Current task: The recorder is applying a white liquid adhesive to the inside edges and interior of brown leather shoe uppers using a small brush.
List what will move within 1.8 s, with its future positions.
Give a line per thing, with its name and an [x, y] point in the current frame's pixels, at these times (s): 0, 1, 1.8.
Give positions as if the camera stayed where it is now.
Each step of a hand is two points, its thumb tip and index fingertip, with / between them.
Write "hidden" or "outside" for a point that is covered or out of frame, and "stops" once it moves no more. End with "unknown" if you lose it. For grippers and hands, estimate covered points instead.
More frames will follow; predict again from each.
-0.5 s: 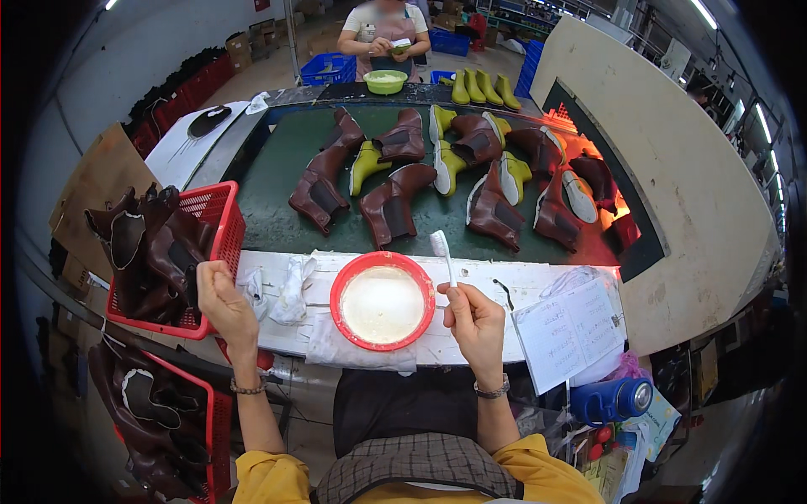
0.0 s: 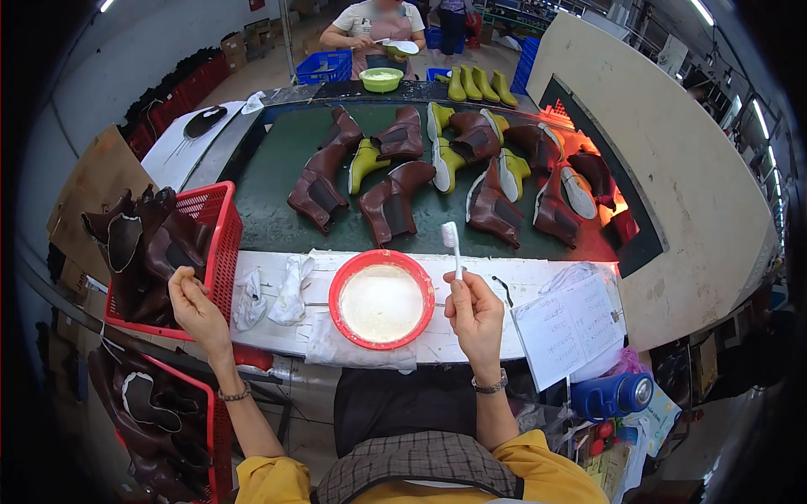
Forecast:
small white toothbrush-style glue brush: [456, 257] [359, 318] [318, 319]
left hand: [183, 279]/[197, 286] [378, 347]/[373, 323] [337, 336]/[336, 311]
right hand: [457, 280]/[447, 279] [376, 318]/[361, 350] [352, 345]/[352, 328]

